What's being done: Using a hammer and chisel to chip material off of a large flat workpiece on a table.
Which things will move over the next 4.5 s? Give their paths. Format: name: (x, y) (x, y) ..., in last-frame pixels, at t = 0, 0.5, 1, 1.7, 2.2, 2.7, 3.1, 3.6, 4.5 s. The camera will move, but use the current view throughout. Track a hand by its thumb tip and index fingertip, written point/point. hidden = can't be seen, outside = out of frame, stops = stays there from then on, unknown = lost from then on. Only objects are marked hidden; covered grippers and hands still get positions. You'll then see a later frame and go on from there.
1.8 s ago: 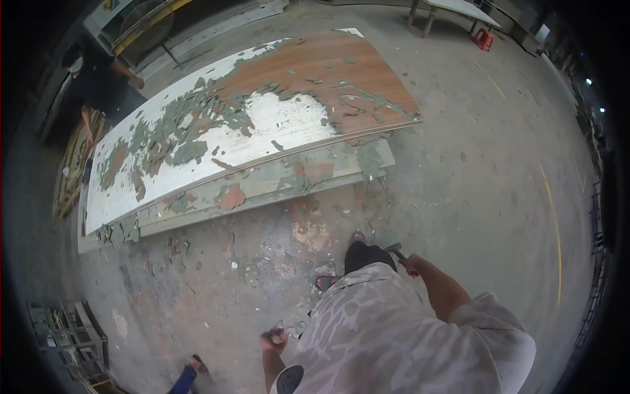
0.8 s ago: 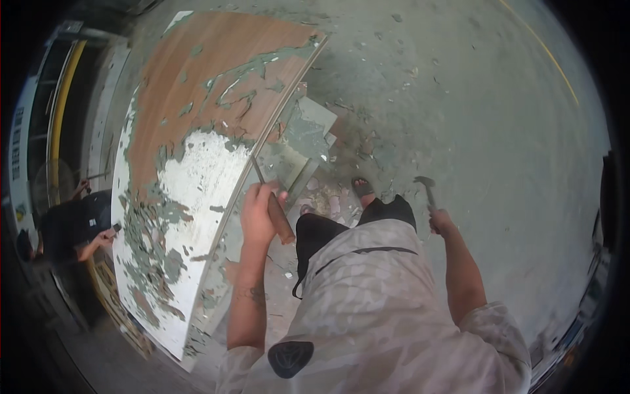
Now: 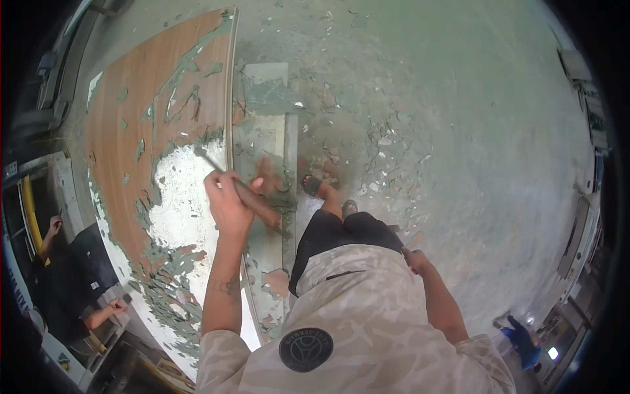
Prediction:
wooden-handled chisel: (244, 194) (225, 218) (243, 206) (235, 195) (235, 194) (239, 197) stops
dark claw hammer: (403, 245) (415, 254) (412, 261) (295, 278) (291, 270) (300, 276) (306, 294) (310, 285) (302, 295)
left hand: (260, 180)/(238, 173) (236, 200)/(225, 196) (269, 189)/(249, 186) (247, 178)/(236, 184) (247, 181)/(235, 184) (248, 183)/(235, 186) stops
right hand: (404, 246)/(407, 261) (412, 262)/(411, 272) (408, 278)/(406, 288) (324, 282)/(341, 267) (319, 268)/(340, 252) (321, 262)/(343, 245) (337, 270)/(352, 246) (343, 252)/(358, 229) (336, 279)/(349, 251)

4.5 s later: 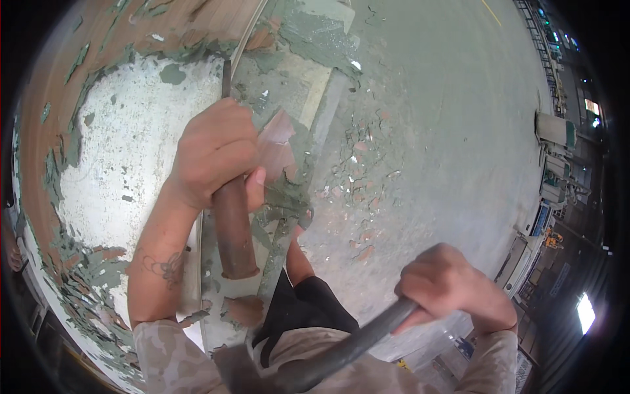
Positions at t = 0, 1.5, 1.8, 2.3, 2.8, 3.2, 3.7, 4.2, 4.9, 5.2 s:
wooden-handled chisel: (228, 191) (242, 175) (264, 224) (124, 122) (131, 114) (140, 136) (148, 150) (151, 139) (135, 125) (161, 147)
dark claw hammer: (335, 358) (364, 333) (393, 264) (373, 261) (352, 242) (323, 225) (315, 247) (322, 251) (288, 235) (298, 256)
left hand: (260, 167)/(242, 164) (266, 158)/(247, 156) (280, 195)/(261, 202) (150, 100)/(129, 107) (145, 85)/(130, 94) (167, 100)/(146, 115) (170, 109)/(150, 126) (172, 97)/(153, 117) (163, 90)/(145, 106) (174, 104)/(154, 122)
right hand: (390, 332)/(411, 295) (399, 323)/(415, 294) (390, 284)/(402, 289) (366, 280)/(374, 289) (318, 291)/(304, 279) (307, 272)/(295, 264) (297, 295)/(285, 279) (304, 295)/(286, 277) (231, 289)/(243, 265) (251, 300)/(252, 271)

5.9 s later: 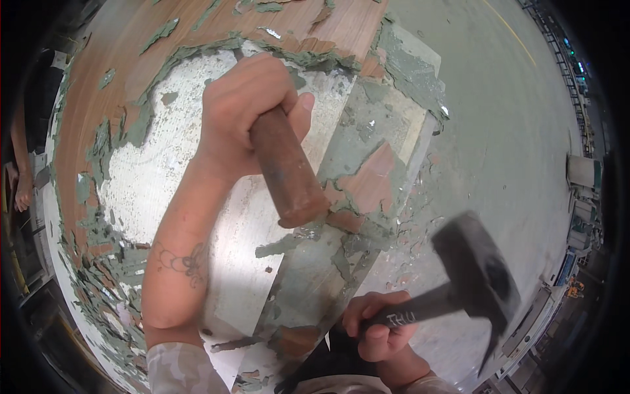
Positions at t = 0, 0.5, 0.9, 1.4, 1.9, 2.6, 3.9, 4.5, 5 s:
wooden-handled chisel: (270, 131) (271, 151) (270, 143) (284, 146) (283, 144) (251, 127) (270, 109) (262, 100) (255, 85)
dark claw hammer: (433, 303) (408, 298) (404, 332) (420, 349) (363, 339) (315, 314) (386, 265) (322, 236) (313, 215)
left hand: (304, 102)/(282, 110) (307, 118)/(285, 124) (306, 114)/(283, 120) (308, 118)/(286, 122) (308, 119)/(285, 123) (292, 97)/(268, 107) (306, 88)/(281, 94) (296, 79)/(274, 85) (291, 72)/(271, 74)
right hand: (382, 340)/(372, 309) (381, 335)/(357, 311) (380, 349)/(357, 321) (362, 344)/(355, 322) (315, 325)/(321, 307) (293, 315)/(306, 296) (337, 315)/(310, 293) (303, 307)/(266, 292) (312, 282)/(266, 277)

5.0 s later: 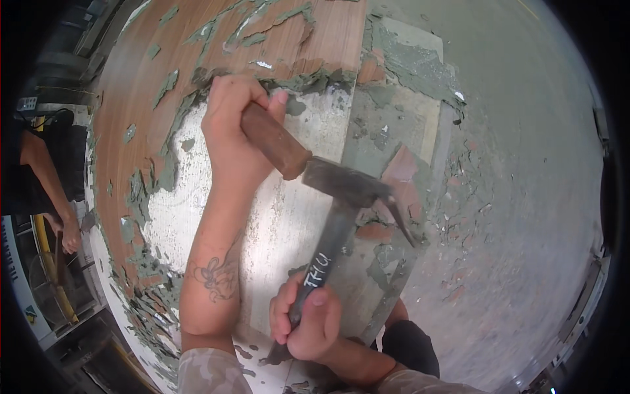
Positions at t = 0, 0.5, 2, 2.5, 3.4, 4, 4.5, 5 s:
wooden-handled chisel: (256, 120) (283, 178) (241, 178) (263, 174) (267, 158) (272, 159) (270, 149) (265, 143)
dark claw hammer: (334, 234) (420, 254) (329, 313) (373, 332) (363, 301) (420, 316) (412, 283) (376, 245)
left hand: (287, 98)/(267, 107) (315, 137)/(287, 153) (288, 139)/(257, 159) (288, 138)/(263, 154) (295, 121)/(273, 136) (293, 125)/(271, 136) (293, 118)/(268, 127) (287, 116)/(266, 121)
right hand: (335, 300)/(296, 297) (404, 304)/(361, 299) (301, 352)/(312, 352) (309, 354)/(315, 355) (336, 323)/(336, 329) (424, 298)/(441, 250) (410, 257)/(433, 212) (408, 262)/(427, 211)

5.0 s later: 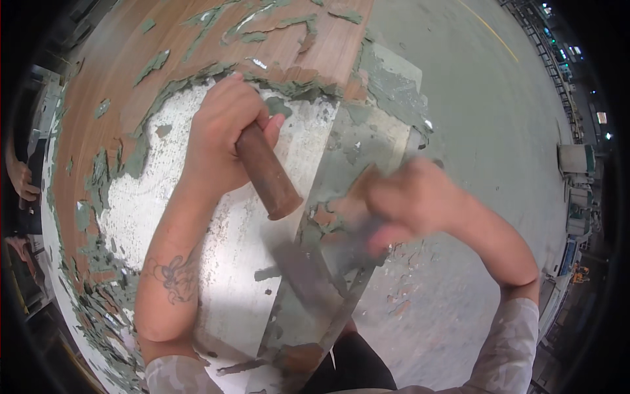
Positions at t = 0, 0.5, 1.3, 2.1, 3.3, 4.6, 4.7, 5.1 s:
wooden-handled chisel: (250, 143) (256, 169) (267, 171) (260, 183) (267, 153) (273, 158) (287, 155) (287, 146)
dark claw hammer: (345, 251) (381, 292) (451, 299) (371, 328) (391, 305) (382, 304) (411, 331) (389, 289)
left hand: (275, 121)/(256, 122) (283, 137)/(260, 139) (304, 147)/(269, 147) (301, 154)/(262, 159) (283, 123)/(261, 134) (285, 133)/(264, 138) (291, 142)/(271, 136) (290, 125)/(268, 130)
right hand: (375, 267)/(393, 223) (387, 299)/(399, 259) (408, 307)/(418, 305) (315, 352)/(323, 338) (349, 352)/(338, 328) (352, 342)/(336, 324) (369, 347)/(343, 326) (371, 325)/(344, 316)

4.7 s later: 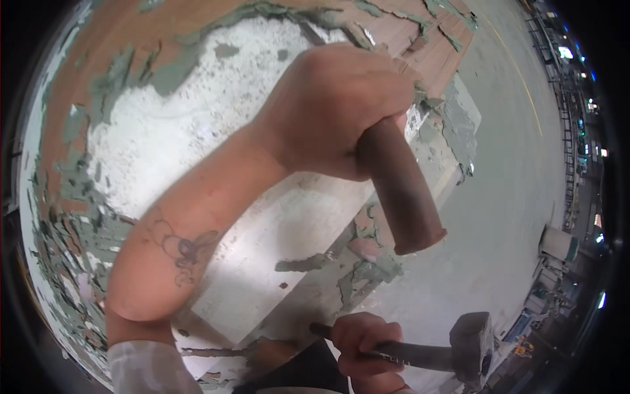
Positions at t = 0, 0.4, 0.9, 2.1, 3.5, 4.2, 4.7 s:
wooden-handled chisel: (379, 144) (384, 135) (381, 136) (348, 135) (406, 130) (407, 126) (394, 120)
dark claw hammer: (423, 356) (415, 312) (426, 316) (392, 286) (447, 371) (433, 326) (418, 292)
left hand: (385, 131)/(377, 115) (393, 113)/(376, 107) (388, 113)/(370, 107) (371, 105)/(356, 106) (407, 103)/(388, 95) (399, 111)/(385, 95) (390, 113)/(383, 94)
right hand: (384, 365)/(350, 337) (394, 345)/(353, 326) (407, 349)/(359, 332) (379, 335)/(315, 321) (416, 378)/(374, 339) (406, 351)/(362, 321) (407, 340)/(356, 318)

